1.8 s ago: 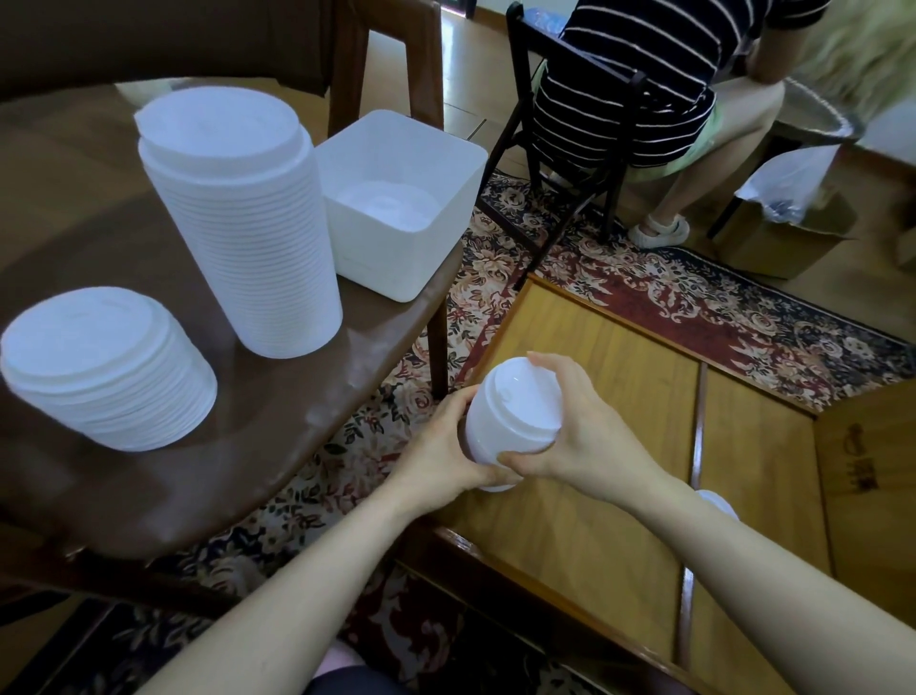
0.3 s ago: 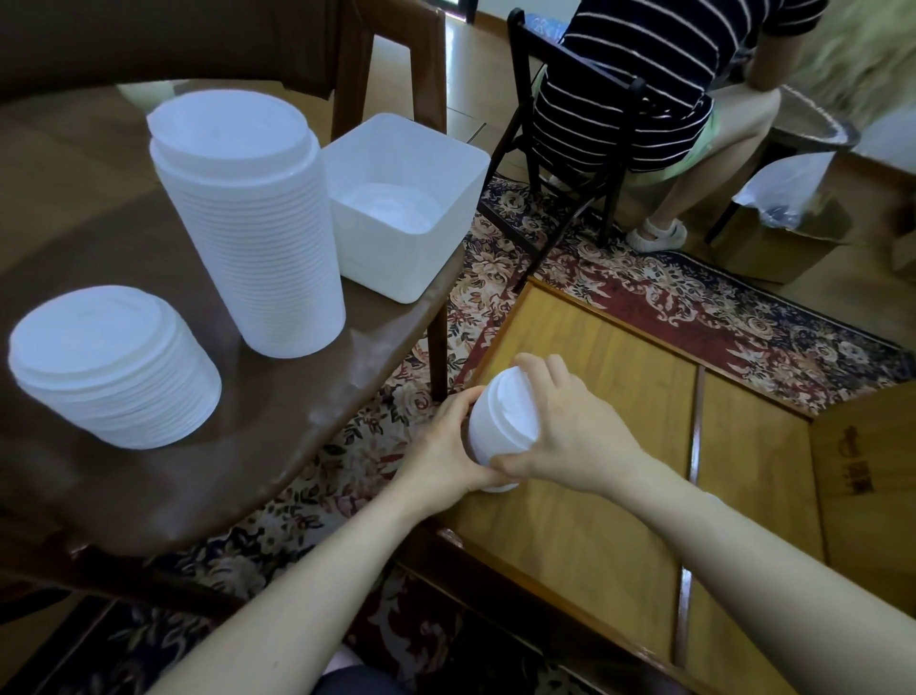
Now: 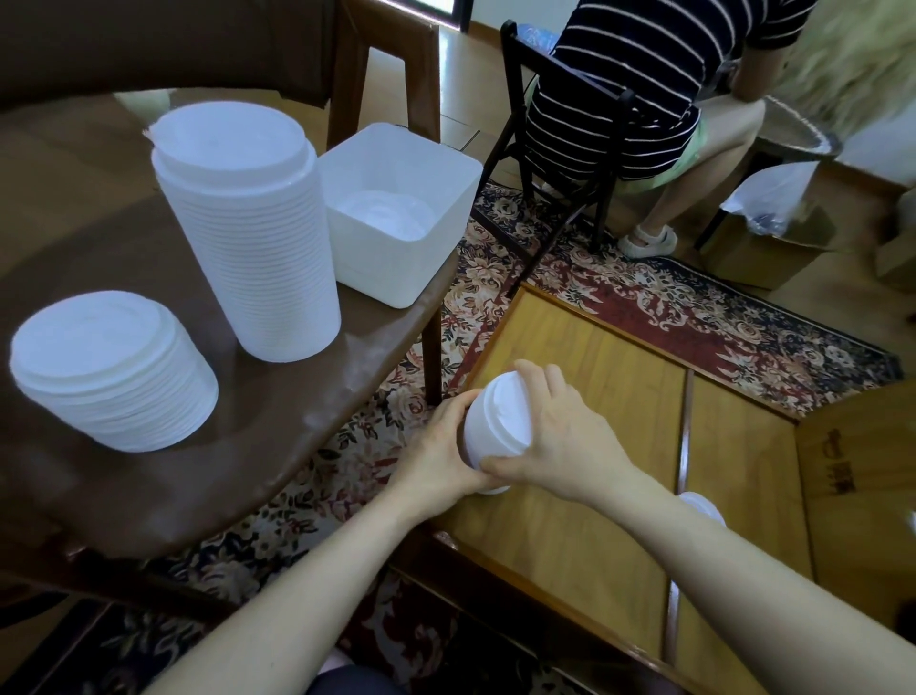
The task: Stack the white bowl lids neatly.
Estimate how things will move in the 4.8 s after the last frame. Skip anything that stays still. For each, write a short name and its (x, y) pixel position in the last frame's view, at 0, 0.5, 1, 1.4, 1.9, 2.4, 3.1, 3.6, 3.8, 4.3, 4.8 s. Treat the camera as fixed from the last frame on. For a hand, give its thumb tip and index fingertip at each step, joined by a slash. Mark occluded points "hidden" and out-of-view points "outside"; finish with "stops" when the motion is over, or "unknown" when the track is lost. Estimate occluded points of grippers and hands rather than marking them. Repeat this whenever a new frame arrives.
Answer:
white plastic sip lid: (386, 215) (386, 215) (386, 215) (386, 215) (386, 215) (371, 217) (509, 79) (686, 348) (723, 399) (653, 478) (662, 454)
white plastic sip lid: hidden hidden hidden hidden hidden hidden (463, 131) (599, 378) (603, 411) (649, 482) (662, 457)
left hand: (514, 477)/(486, 386) (496, 385)/(503, 371) (497, 367)/(488, 354) (512, 352)/(496, 305) (436, 294)/(421, 233) (413, 277)/(425, 241) (412, 240)/(411, 201) (611, 350)/(634, 357) (625, 371)/(628, 382) (666, 414)/(712, 456) (710, 510)/(708, 384)
right hand: (477, 466)/(507, 361) (554, 402)/(536, 387) (580, 396)/(569, 382) (574, 399)/(573, 369) (498, 196)/(478, 158) (376, 229)/(371, 186) (486, 81)/(505, 55) (680, 352)/(663, 343) (715, 404)/(694, 386) (662, 445)/(684, 436) (686, 445)/(668, 409)

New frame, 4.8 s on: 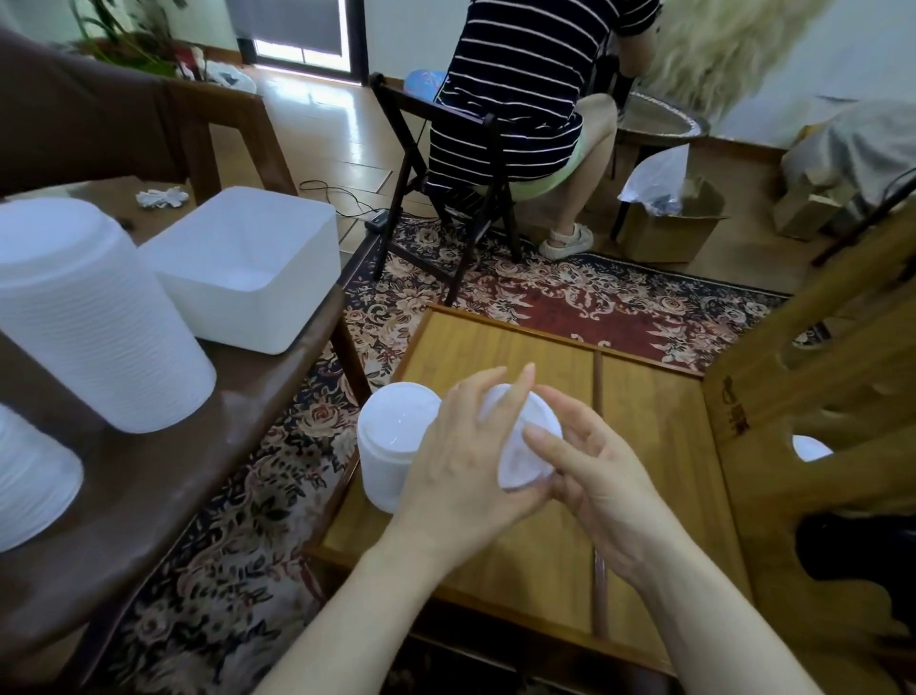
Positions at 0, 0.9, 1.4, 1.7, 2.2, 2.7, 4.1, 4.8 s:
medium stack of white lids: (395, 443) (395, 443) (395, 443) (395, 443) (395, 443) (395, 443) (399, 446) (450, 446)
white plastic sip lid: (522, 436) (539, 415) (550, 409) (556, 415) (555, 417) (443, 385) (411, 412) (458, 412)
white plastic sip lid: (514, 438) (511, 424) (528, 413) (538, 419) (537, 421) (427, 393) hidden hidden
left hand: (563, 478)/(537, 362) (481, 398)/(508, 393) (507, 419)/(518, 412) (524, 433)/(521, 426) (525, 430)/(528, 436) (392, 372)/(401, 365) (368, 399)/(388, 401) (425, 403)/(440, 408)
right hand: (521, 421)/(524, 393) (509, 447)/(538, 353) (521, 433)/(561, 352) (521, 428)/(562, 367) (515, 408)/(560, 377) (413, 437)/(452, 333) (439, 408)/(420, 427) (488, 409)/(470, 419)

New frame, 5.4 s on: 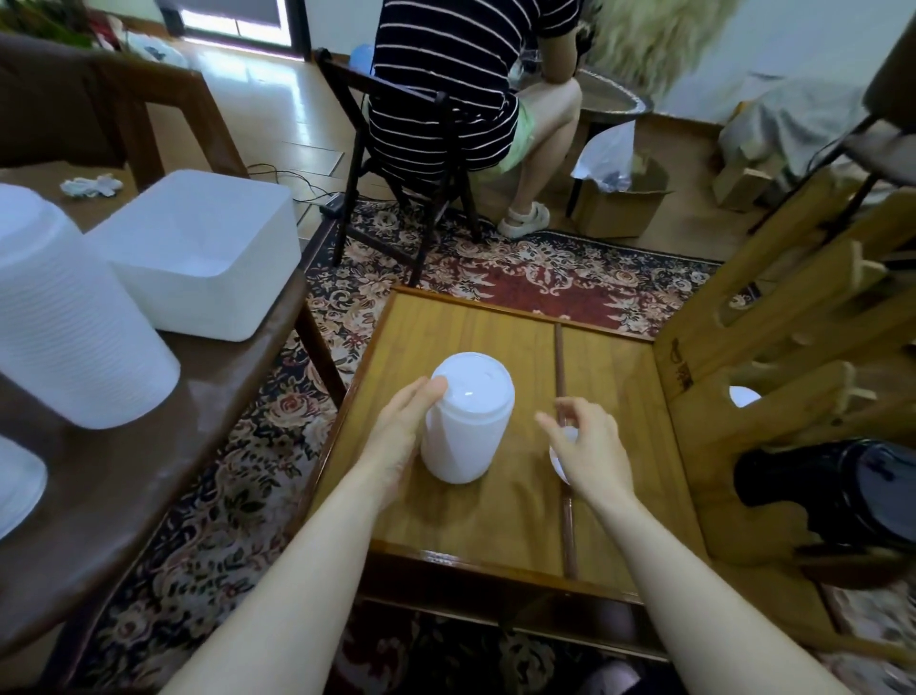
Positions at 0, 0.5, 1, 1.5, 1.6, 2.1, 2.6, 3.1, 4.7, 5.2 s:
short stack of white lids: (19, 484) (19, 484) (19, 484) (19, 484) (19, 484) (19, 484) outside outside (566, 372) (713, 308)
white plastic lid: (565, 454) (596, 414) (426, 436) (77, 507) outside outside outside outside hidden hidden
left hand: (449, 375)/(439, 372) (473, 389)/(445, 338) (424, 457)/(390, 362) (183, 499)/(96, 416) (114, 509)/(35, 422) outside outside outside (566, 366)/(549, 320) unknown
right hand: (537, 409)/(551, 406) (594, 400)/(592, 399) (454, 433)/(448, 362) (219, 465)/(224, 392) (159, 467)/(163, 394) outside outside outside (612, 371)/(606, 333) unknown

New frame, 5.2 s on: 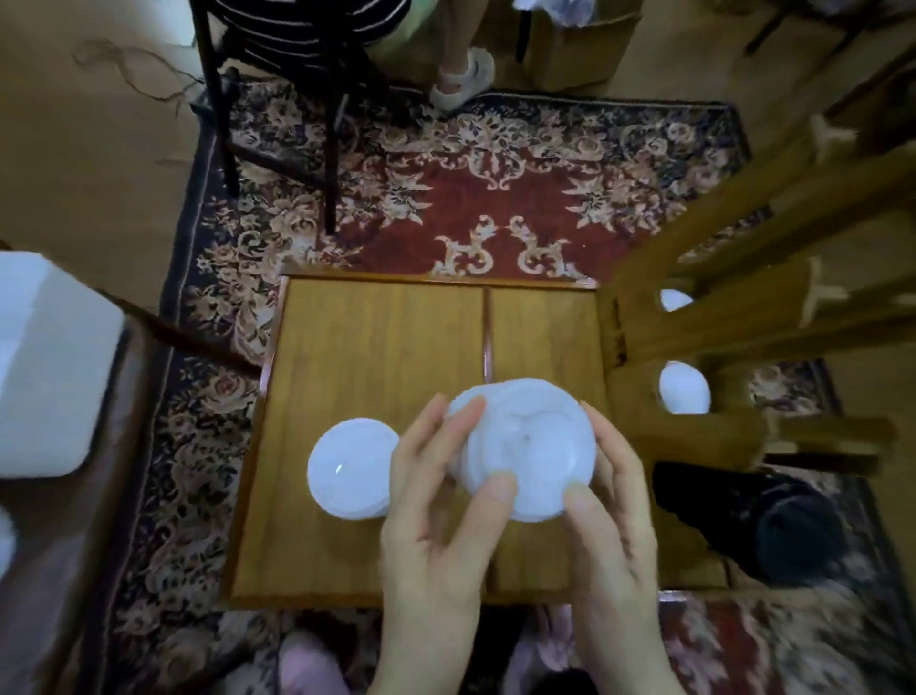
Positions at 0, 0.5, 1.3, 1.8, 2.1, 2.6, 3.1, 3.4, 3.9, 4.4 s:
short stack of white lids: (662, 365) outside outside (766, 273) (731, 284) (715, 285) (711, 295) (712, 286) (708, 283) (700, 283)

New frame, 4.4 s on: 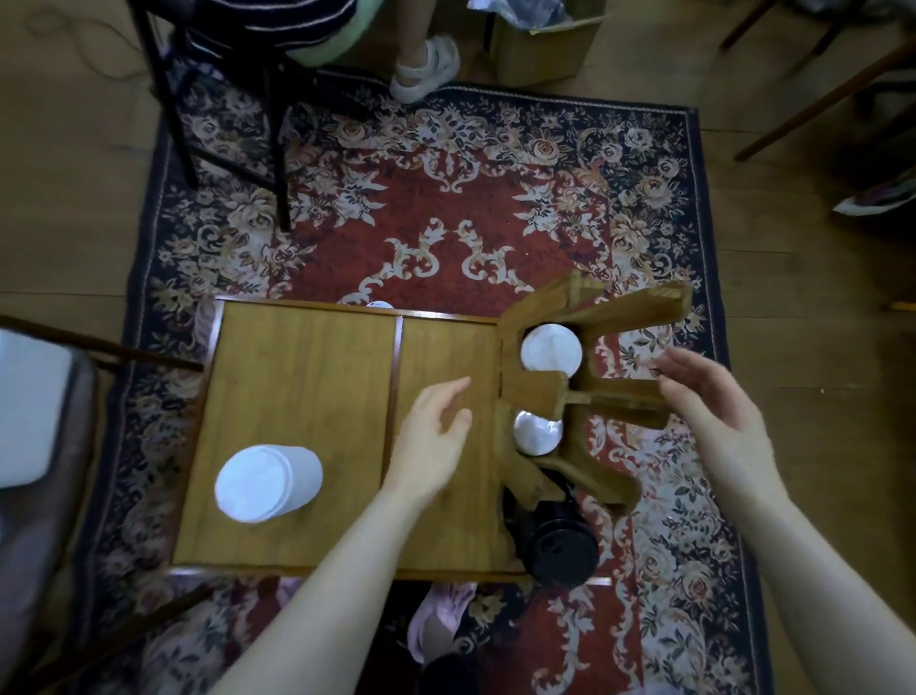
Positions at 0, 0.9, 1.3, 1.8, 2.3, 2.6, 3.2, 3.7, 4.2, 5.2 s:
medium stack of white lids: (268, 481) (268, 481) (271, 481) (274, 490) (436, 503) (632, 431) (637, 342) (602, 347) (587, 355) (584, 352)
left hand: (465, 409)/(471, 375) (228, 489)/(249, 452) (213, 464)/(263, 456) (199, 479)/(264, 446) (347, 525)/(402, 428) (617, 446)/(555, 353) (652, 307)/(608, 310) (605, 313)/(567, 316) (573, 345)/(550, 335) (551, 362)/(535, 318)
right hand: (665, 383)/(660, 347) (256, 478)/(325, 441) (265, 475)/(300, 456) (270, 487)/(292, 462) (453, 549)/(459, 455) (730, 474)/(639, 389) (714, 338)/(635, 325) (657, 340)/(602, 336) (617, 342)/(602, 334) (608, 368)/(614, 317)

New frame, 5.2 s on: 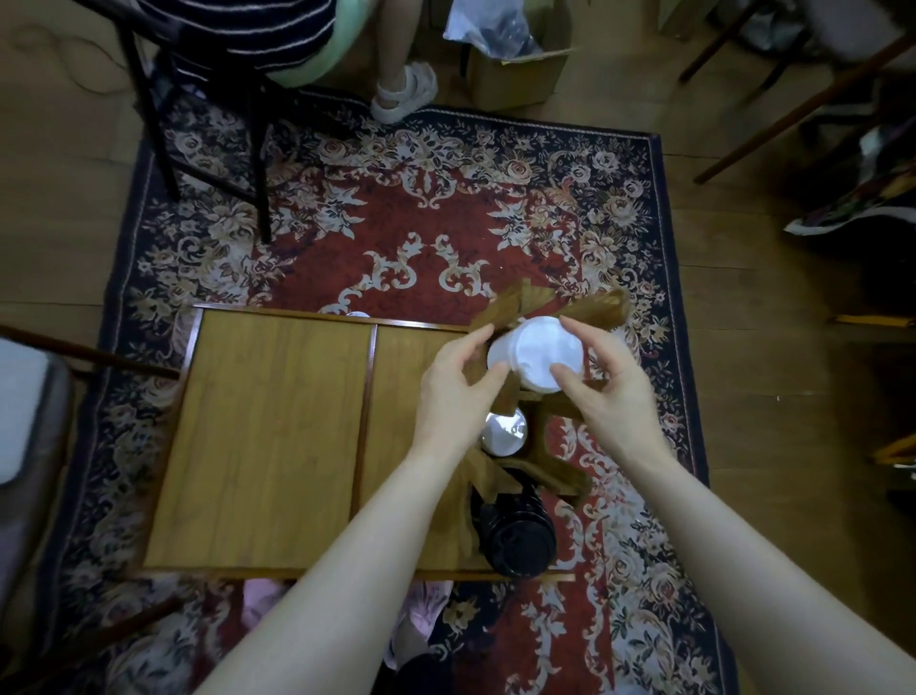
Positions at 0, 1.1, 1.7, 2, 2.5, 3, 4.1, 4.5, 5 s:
upper section of tall white lid stack: hidden outside outside outside outside (359, 483) (542, 452) (532, 442) (522, 438)
left hand: (503, 361)/(490, 322) outside outside outside outside (333, 479)/(328, 433) (520, 449)/(502, 417) (513, 439)/(494, 416) (504, 442)/(489, 422)
right hand: (554, 366)/(558, 320) outside outside outside outside (404, 497)/(424, 440) (557, 451)/(556, 421) (544, 447)/(546, 424) (543, 447)/(546, 428)

